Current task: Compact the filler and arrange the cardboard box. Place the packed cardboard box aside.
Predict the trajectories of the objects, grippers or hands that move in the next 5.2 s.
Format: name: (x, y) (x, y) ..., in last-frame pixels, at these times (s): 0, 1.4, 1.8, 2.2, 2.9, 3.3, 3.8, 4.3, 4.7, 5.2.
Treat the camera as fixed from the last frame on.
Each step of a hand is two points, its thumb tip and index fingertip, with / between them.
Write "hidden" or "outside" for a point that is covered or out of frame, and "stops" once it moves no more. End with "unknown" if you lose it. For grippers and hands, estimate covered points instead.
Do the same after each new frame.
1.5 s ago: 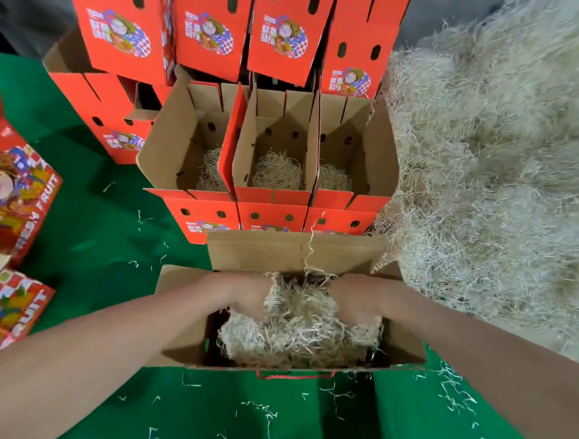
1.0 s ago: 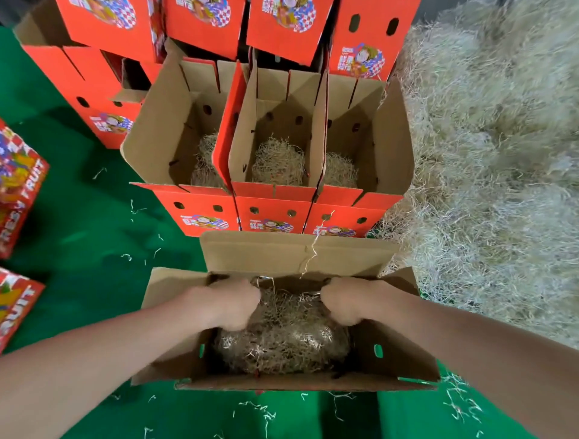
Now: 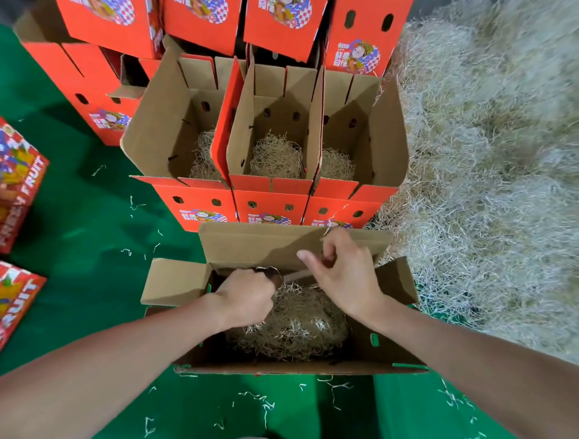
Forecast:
red cardboard fruit box: (288, 310) (288, 310) (288, 310) (288, 310) (288, 310) (288, 310) (288, 310) (288, 310) (294, 320) (224, 347)
bunch of shredded paper filler: (289, 324) (278, 321) (282, 328) (278, 324) (286, 322) (290, 325) (279, 326) (288, 326) (292, 331) (230, 327)
left hand: (269, 289)/(273, 280) (225, 344)/(221, 340) (250, 326)/(252, 322) (239, 316)/(239, 312) (258, 329)/(300, 326) (261, 335)/(282, 333) (229, 344)/(228, 339) (248, 320)/(244, 322) (283, 301)/(262, 318) (129, 322)/(150, 316)
right hand: (301, 250)/(327, 255) (329, 341)/(322, 335) (255, 285)/(273, 299) (307, 323)/(303, 319) (332, 340)/(320, 332) (340, 345)/(337, 340) (306, 326)/(282, 323) (340, 333)/(331, 326) (365, 255)/(366, 216) (294, 257)/(296, 257)

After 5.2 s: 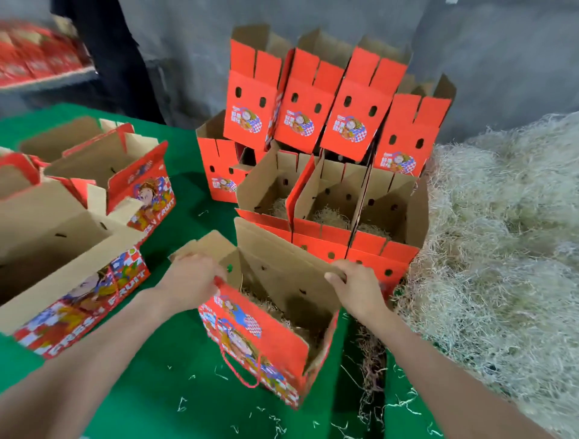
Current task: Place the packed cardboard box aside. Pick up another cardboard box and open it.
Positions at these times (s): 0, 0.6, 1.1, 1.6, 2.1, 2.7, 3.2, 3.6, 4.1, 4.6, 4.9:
red cardboard fruit box: (267, 317) (225, 298) (184, 243) (197, 208) (201, 199) (203, 203) (210, 212) stops
bunch of shredded paper filler: (271, 312) (224, 297) (200, 242) (219, 210) (224, 206) (229, 209) (222, 205) stops
red cardboard fruit box: (118, 186) (118, 186) (118, 186) (118, 186) (118, 186) (118, 186) (118, 186) (128, 179) (128, 174) (120, 75) (196, 120)
left hand: (215, 283)/(226, 285) (236, 309)/(202, 283) (166, 244)/(164, 229) (186, 203)/(189, 190) (196, 197)/(198, 183) (197, 193)/(195, 207) (148, 184)/(154, 182) (39, 174)/(26, 156) (27, 192)/(22, 172) (31, 34)/(37, 20) (115, 41)/outside
right hand: (326, 270)/(328, 273) (270, 275)/(271, 259) (202, 259)/(205, 213) (214, 209)/(230, 205) (205, 181)/(212, 189) (202, 154)/(199, 161) (192, 179)/(200, 176) (97, 158)/(122, 159) (115, 168)/(116, 160) (154, 84)/(145, 73) (240, 65)/(234, 59)

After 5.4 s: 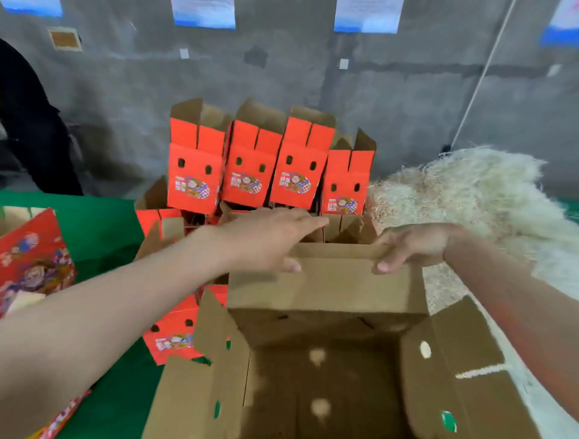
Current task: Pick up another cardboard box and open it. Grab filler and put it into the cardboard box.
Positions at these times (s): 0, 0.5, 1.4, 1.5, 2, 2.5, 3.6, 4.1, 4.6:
red cardboard fruit box: (326, 362) (318, 394) (307, 401) (308, 402) (311, 399) (344, 361) stops
left hand: (302, 265)/(329, 212) (306, 336)/(310, 301) (302, 326)/(299, 330) (304, 326)/(302, 323) (390, 339)/(387, 311) (493, 297)/(476, 275) (429, 245)/(438, 247) (433, 234)/(431, 231) (427, 238)/(427, 232)
right hand: (376, 272)/(366, 273) (349, 302)/(341, 302) (367, 322)/(363, 326) (368, 327)/(365, 324) (393, 335)/(387, 317) (530, 311)/(539, 259) (472, 299)/(457, 264) (456, 303)/(450, 275) (477, 277)/(467, 259)

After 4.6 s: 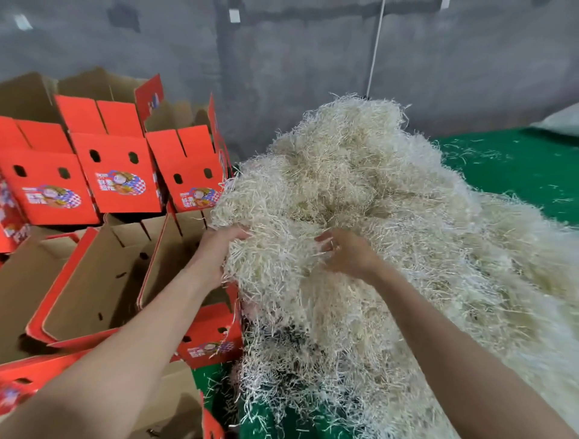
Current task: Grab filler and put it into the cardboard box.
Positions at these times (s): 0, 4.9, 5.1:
bunch of shredded paper filler: (270, 240) hidden (288, 314)
right hand: (324, 264)/(315, 244) (310, 284)/(307, 282) (327, 250)/(318, 251)

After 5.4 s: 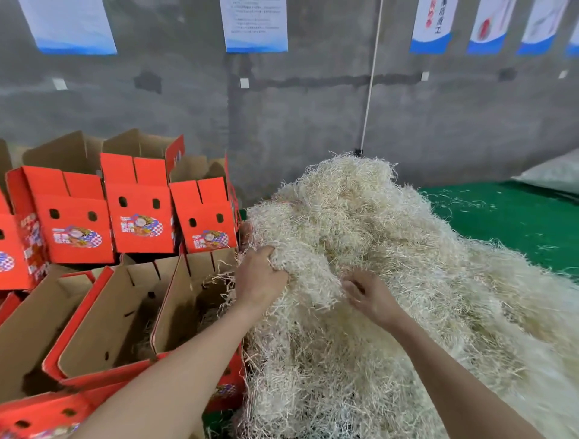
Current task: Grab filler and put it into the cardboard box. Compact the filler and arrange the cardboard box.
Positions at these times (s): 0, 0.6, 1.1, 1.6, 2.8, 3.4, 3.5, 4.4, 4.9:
bunch of shredded paper filler: (297, 276) (264, 225) (269, 233) (151, 327) outside outside outside outside outside
left hand: (280, 272)/(269, 244) (246, 229)/(234, 222) (245, 223)/(242, 224) (108, 365)/(115, 326) outside outside outside outside outside
right hand: (344, 283)/(349, 296) (337, 293)/(340, 273) (305, 278)/(299, 271) (219, 293)/(209, 309) outside outside/(175, 434) outside outside/(193, 434) outside

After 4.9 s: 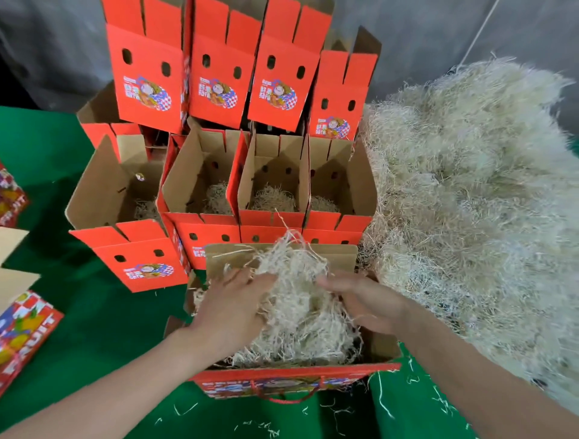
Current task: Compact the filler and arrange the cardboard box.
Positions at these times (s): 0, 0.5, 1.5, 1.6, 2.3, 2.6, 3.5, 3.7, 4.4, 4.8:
bunch of shredded paper filler: (291, 310) (291, 308) (290, 307) (293, 307) (288, 304) (293, 308) (288, 310) (286, 308) (282, 322) (278, 340)
left hand: (259, 309)/(276, 264) (280, 292)/(261, 282) (256, 290)/(249, 262) (267, 299)/(269, 267) (257, 260)/(234, 250) (278, 289)/(288, 286) (241, 289)/(232, 268) (248, 303)/(235, 280) (210, 299)/(221, 288) (230, 327)/(229, 338)
right hand: (309, 288)/(302, 285) (310, 287)/(324, 270) (332, 294)/(346, 271) (319, 286)/(319, 280) (309, 281)/(317, 278) (288, 291)/(295, 289) (321, 309)/(333, 282) (308, 313)/(319, 287) (318, 305)/(335, 279) (306, 320)/(311, 321)

